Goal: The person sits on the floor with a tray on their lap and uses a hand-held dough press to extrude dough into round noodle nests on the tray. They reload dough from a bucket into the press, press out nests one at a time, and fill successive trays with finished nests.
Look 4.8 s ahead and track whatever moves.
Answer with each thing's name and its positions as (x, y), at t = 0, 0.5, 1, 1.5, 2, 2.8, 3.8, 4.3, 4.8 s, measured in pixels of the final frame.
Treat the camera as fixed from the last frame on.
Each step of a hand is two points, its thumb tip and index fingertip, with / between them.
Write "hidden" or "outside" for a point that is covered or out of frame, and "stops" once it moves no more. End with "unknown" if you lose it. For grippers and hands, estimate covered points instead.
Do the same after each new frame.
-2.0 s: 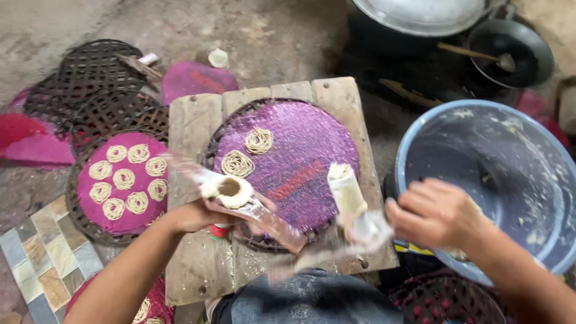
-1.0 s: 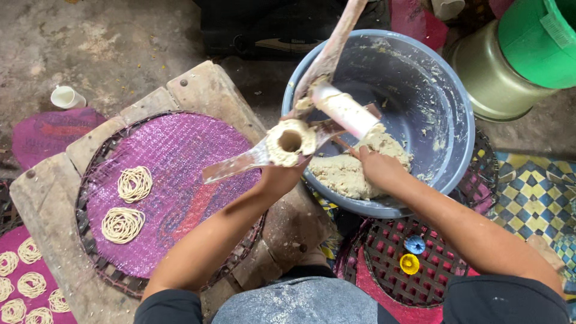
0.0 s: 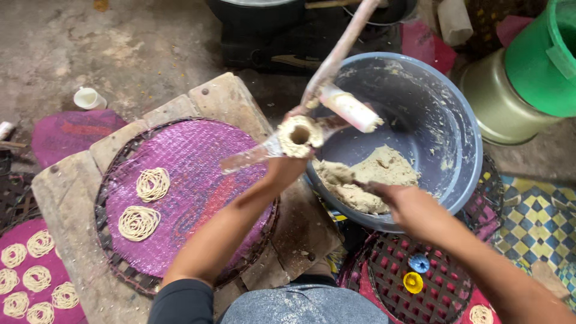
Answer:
wooden dough press: (304, 131) (206, 200) (154, 209) (149, 206) (121, 208) (155, 209) (110, 207) (124, 194) (144, 195)
wooden dough stick: (360, 184) (259, 176) (187, 206) (174, 193) (159, 174) (185, 188) (178, 175) (202, 171) (214, 183)
left hand: (315, 145)/(307, 110) (220, 211)/(210, 182) (171, 224)/(169, 208) (165, 208)/(157, 193) (139, 211)/(119, 194) (173, 218)/(170, 202) (130, 208)/(105, 200) (143, 200)/(64, 182) (150, 199)/(94, 179)
right hand: (388, 202)/(371, 185) (283, 181)/(284, 175) (197, 214)/(186, 193) (191, 196)/(178, 184) (193, 170)/(173, 159) (214, 176)/(211, 169) (190, 186)/(174, 173) (210, 184)/(197, 172) (213, 193)/(212, 182)

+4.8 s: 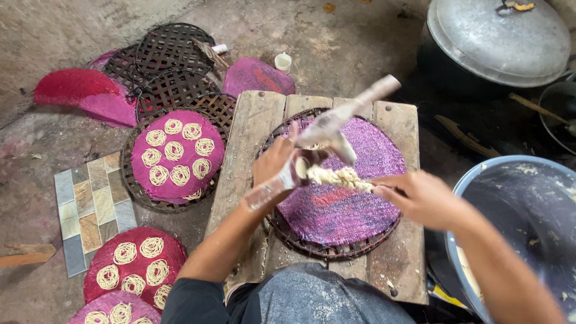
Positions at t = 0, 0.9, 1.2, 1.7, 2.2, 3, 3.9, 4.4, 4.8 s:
wooden dough press: (306, 157) (311, 173) (295, 154) (324, 150) (266, 164) (390, 229) (338, 209) (348, 194) (331, 180)
wooden dough stick: (364, 185) (380, 193) (352, 166) (354, 178) (349, 210) (486, 295) stops
left hand: (305, 163)/(291, 126) (325, 194)/(328, 172) (310, 162)/(301, 141) (333, 171)/(312, 125) (283, 175)/(257, 145) (354, 258)/(371, 247) (336, 242)/(347, 207) (276, 151)/(302, 136) (269, 134)/(277, 131)
right hand: (370, 192)/(366, 183) (340, 189)/(337, 178) (370, 181)/(361, 158) (359, 193)/(353, 172) (365, 227)/(353, 206) (467, 254)/(479, 187) (396, 239)/(355, 190) (400, 200)/(375, 218) (369, 191)/(362, 207)

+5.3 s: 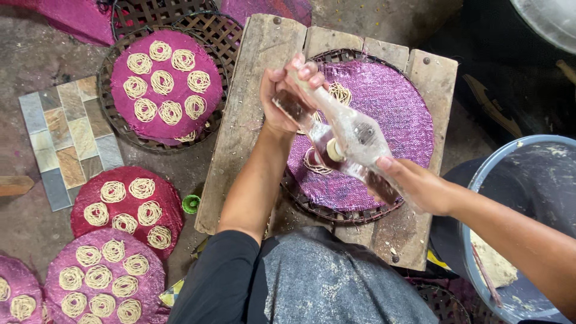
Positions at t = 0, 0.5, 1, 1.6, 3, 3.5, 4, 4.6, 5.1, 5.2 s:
wooden dough press: (349, 140) (362, 132) (376, 122) (418, 170) (428, 177) (393, 158) (381, 120) (399, 107) (398, 98) (400, 95)
left hand: (284, 71)/(293, 73) (312, 68)/(328, 74) (304, 153)/(315, 132) (309, 183)/(307, 176) (304, 184)/(315, 176) (332, 67)/(384, 61) (326, 55)/(338, 53) (338, 40)/(356, 40) (356, 79)/(367, 98) (361, 101)/(373, 82)
right hand: (388, 158)/(370, 181) (403, 152)/(396, 154) (416, 162)/(393, 153) (449, 223)/(382, 180) (454, 231)/(403, 186) (430, 167)/(390, 199) (410, 133)/(402, 151) (425, 125)/(426, 154) (425, 121)/(416, 135) (426, 120)/(415, 132)

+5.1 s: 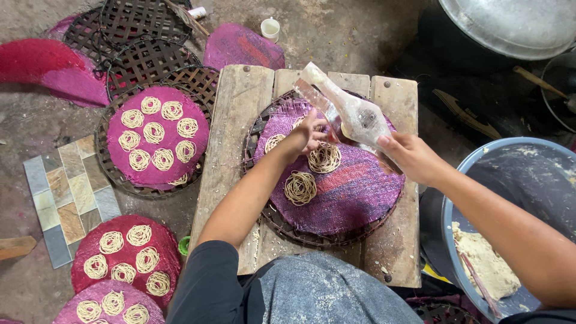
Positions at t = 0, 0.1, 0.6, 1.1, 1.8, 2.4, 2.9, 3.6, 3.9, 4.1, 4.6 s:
wooden dough press: (356, 119) (357, 117) (362, 189) (361, 192) (365, 170) (373, 161) (394, 186) (386, 170) (403, 169) (405, 167) (419, 157)
left hand: (318, 107)/(333, 122) (323, 126)/(333, 108) (289, 120)/(317, 127) (297, 135)/(313, 149) (301, 124)/(321, 131) (332, 170)/(334, 157) (333, 118)/(354, 135) (326, 114)/(343, 131) (345, 118)/(359, 132) (352, 121)/(378, 133) (376, 164)/(378, 148)
right hand: (381, 137)/(380, 150) (381, 136)/(379, 148) (400, 195)/(396, 233) (390, 203)/(395, 230) (395, 187)/(392, 188) (401, 186)/(395, 177) (427, 196)/(420, 227) (414, 187)/(403, 197) (431, 186)/(434, 189) (432, 186)/(427, 194) (445, 181)/(437, 186)

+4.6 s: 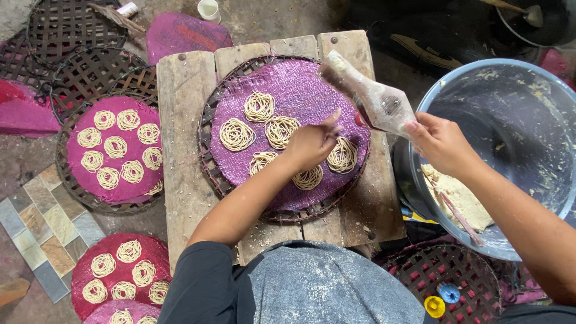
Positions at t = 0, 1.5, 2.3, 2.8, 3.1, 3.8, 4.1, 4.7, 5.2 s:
wooden dough press: (378, 103) (336, 87) (376, 97) (408, 136) (377, 95) (395, 115) (324, 142) (310, 232) (385, 184)
round woven tray with purple mat: (284, 138) (284, 138) (284, 138) (288, 128) (289, 125) (266, 129) (265, 145) stops
left hand: (335, 121)/(336, 105) (266, 53)/(292, 54) (289, 112)/(293, 80) (236, 184)/(200, 164) (212, 157)/(189, 130) (286, 59)/(276, 23) (315, 170)/(333, 129) (285, 225)/(305, 204) (342, 211)/(353, 207)
right hand: (407, 122)/(403, 130) (368, 93)/(373, 109) (414, 122)/(388, 136) (410, 154)/(393, 132) (384, 123)/(371, 110) (379, 129)/(367, 119) (344, 177)/(356, 136) (389, 263)/(394, 247) (480, 159)/(490, 145)

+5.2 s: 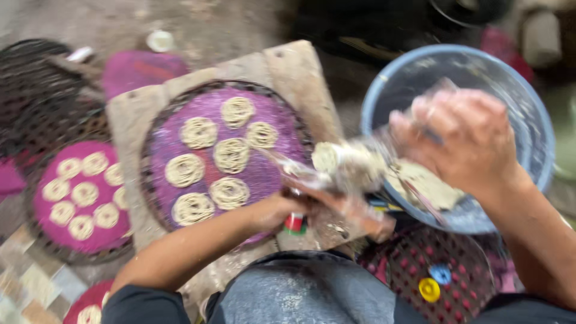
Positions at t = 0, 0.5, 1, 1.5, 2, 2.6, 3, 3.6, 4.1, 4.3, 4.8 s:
wooden dough press: (337, 180) (365, 126) (395, 131) (362, 110) (334, 116) (351, 101) (318, 127) (220, 128) (199, 125) (204, 123) (227, 151)
wooden dough stick: (421, 198) (436, 177) (406, 182) (406, 158) (419, 152) (405, 153) (393, 145) (285, 133) (266, 136) (242, 147) (248, 156)
left hand: (309, 212)/(320, 206) (383, 139)/(374, 104) (410, 141)/(408, 110) (377, 118)/(374, 86) (352, 126)/(348, 102) (362, 122)/(360, 91) (329, 146)/(321, 112) (239, 143)/(229, 118) (218, 136)/(187, 108) (223, 135)/(175, 99) (249, 166)/(222, 128)
right hand: (406, 141)/(408, 127) (431, 182)/(435, 185) (409, 187)/(411, 187) (420, 171)/(412, 160) (431, 162)/(426, 155) (410, 159)/(406, 150) (414, 151)/(403, 143) (311, 144)/(304, 126) (284, 154)/(272, 141) (266, 160)/(251, 144) (265, 158)/(268, 144)

